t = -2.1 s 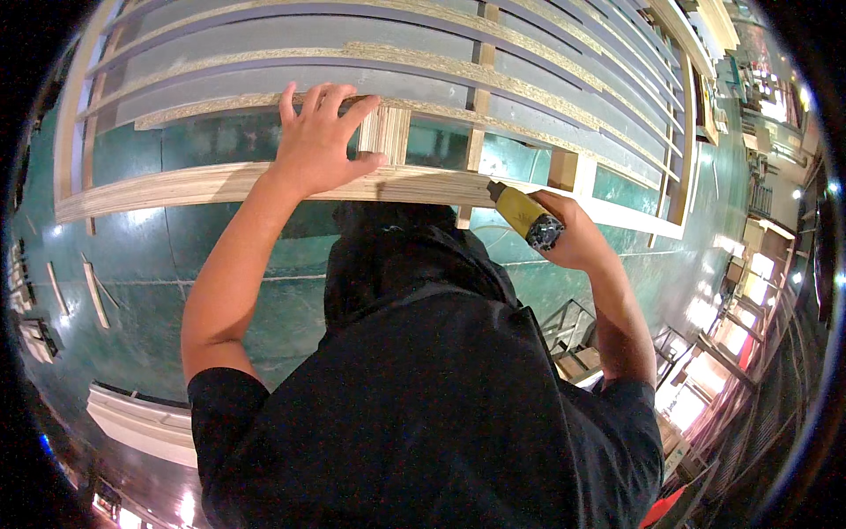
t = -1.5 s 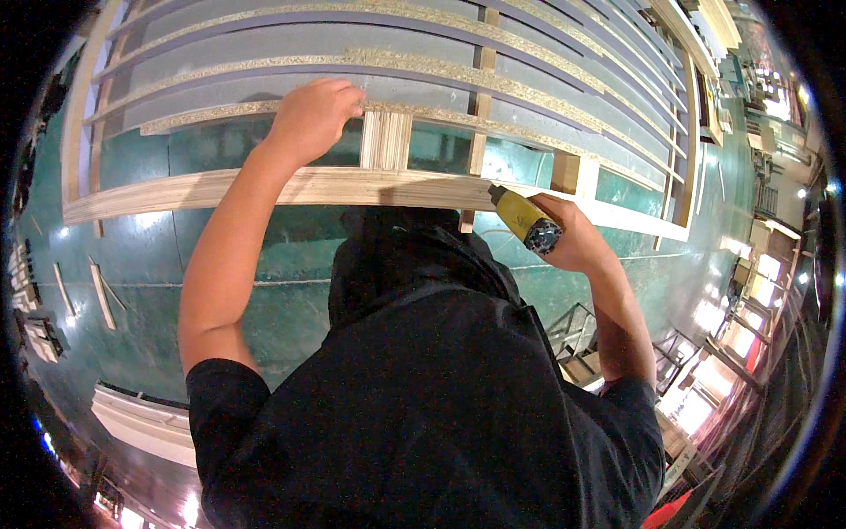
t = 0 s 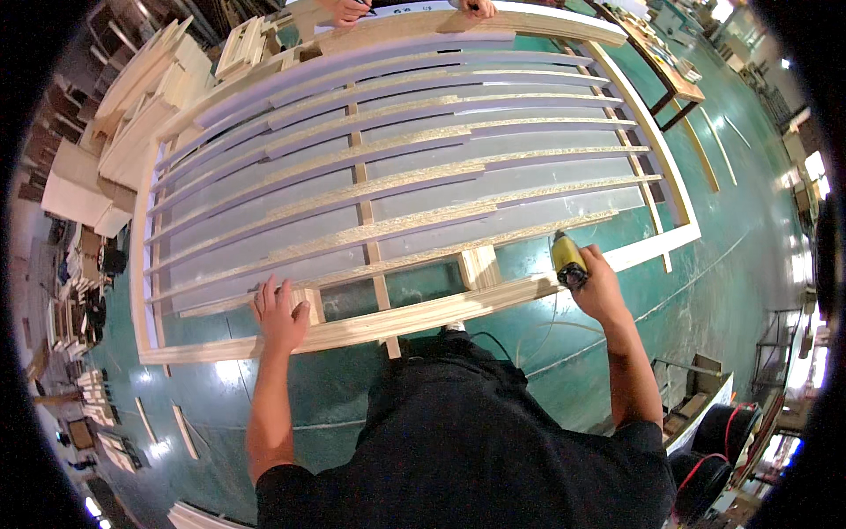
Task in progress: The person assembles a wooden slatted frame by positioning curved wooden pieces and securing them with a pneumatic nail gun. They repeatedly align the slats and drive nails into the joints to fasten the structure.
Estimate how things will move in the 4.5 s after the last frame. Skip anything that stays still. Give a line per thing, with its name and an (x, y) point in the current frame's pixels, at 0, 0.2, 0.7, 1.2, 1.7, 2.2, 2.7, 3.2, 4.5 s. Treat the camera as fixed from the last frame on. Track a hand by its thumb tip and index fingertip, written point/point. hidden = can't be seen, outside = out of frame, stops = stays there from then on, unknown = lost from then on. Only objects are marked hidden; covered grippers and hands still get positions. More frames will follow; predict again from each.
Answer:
right hand: (565, 280)/(569, 255) (578, 267)/(583, 236) (564, 280)/(569, 242) (566, 297)/(575, 243) stops

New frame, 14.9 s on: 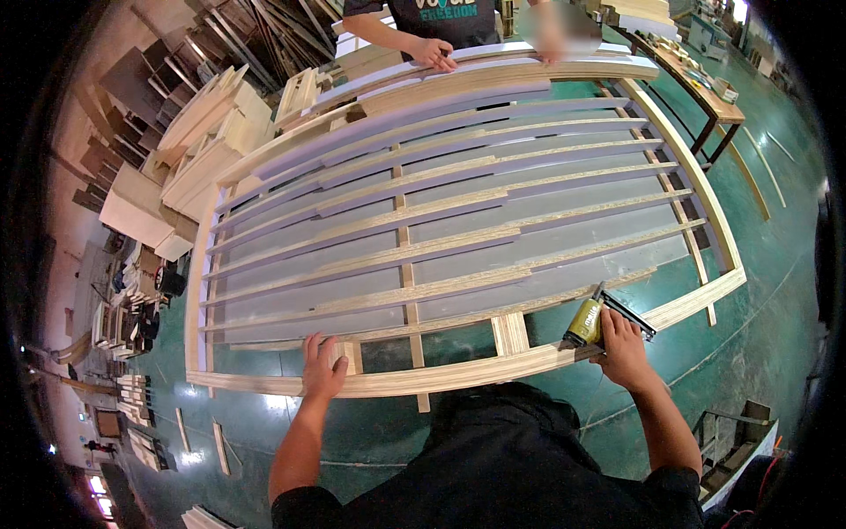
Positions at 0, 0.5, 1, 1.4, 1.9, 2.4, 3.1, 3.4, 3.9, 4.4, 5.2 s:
left hand: (344, 360)/(335, 340) (343, 360)/(333, 339) (343, 360)/(333, 339) (343, 360)/(333, 339) (342, 360)/(333, 339) (342, 359)/(331, 337) (572, 374)/(589, 342) (569, 362)/(591, 341) (571, 362)/(589, 343) (571, 361)/(590, 336) (573, 360)/(592, 332)
right hand: (594, 363)/(606, 307) (595, 362)/(606, 307) (594, 362)/(606, 307) (594, 362)/(606, 307) (595, 362)/(606, 307) (593, 361)/(605, 307) (591, 356)/(602, 306) (595, 352)/(604, 309) (612, 229)/(617, 225) (508, 334)/(506, 322) (503, 343)/(503, 327)

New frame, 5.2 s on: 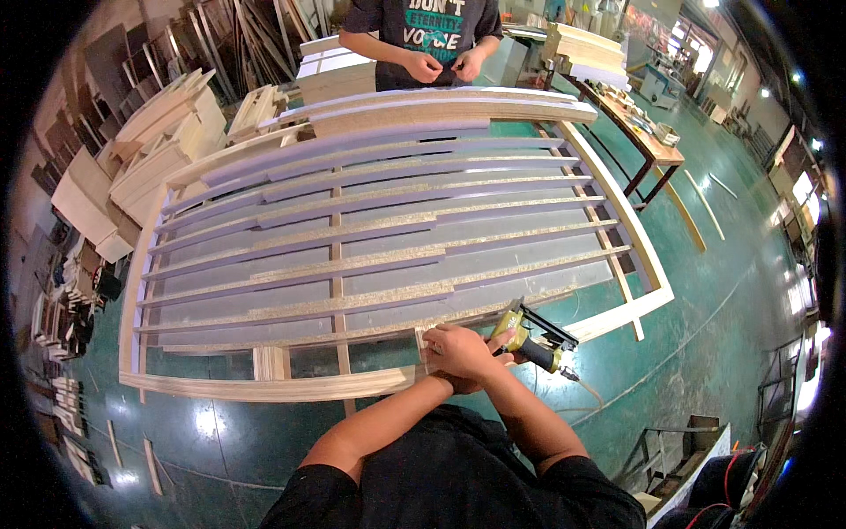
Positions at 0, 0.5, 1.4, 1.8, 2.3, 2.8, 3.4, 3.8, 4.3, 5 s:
yellow and black pneumatic nail gun: (524, 339) (524, 337) (519, 328) (549, 362) outside outside outside hidden hidden hidden
left hand: (498, 372)/(515, 344) (499, 369)/(514, 338) (487, 369)/(511, 345) (487, 365)/(501, 320) (481, 350)/(493, 334) (456, 342)/(467, 327) (347, 391)/(346, 372) (278, 379)/(271, 360) (280, 382)/(272, 363) (259, 381)/(255, 370)
right hand: (428, 353)/(428, 338) (430, 352)/(432, 341) (521, 356)/(527, 336) (536, 390)/(553, 372) outside outside outside (527, 503)/(540, 494) (449, 366)/(448, 344) (450, 348)/(447, 324)

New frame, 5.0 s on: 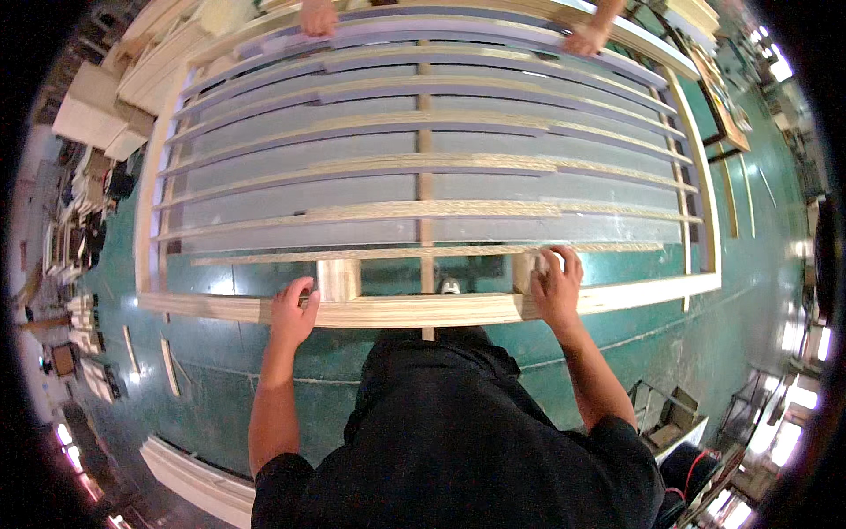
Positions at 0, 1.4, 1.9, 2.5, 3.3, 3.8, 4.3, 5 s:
left hand: (314, 296)/(308, 282) (308, 284)/(302, 276) (306, 283)/(301, 277) stops

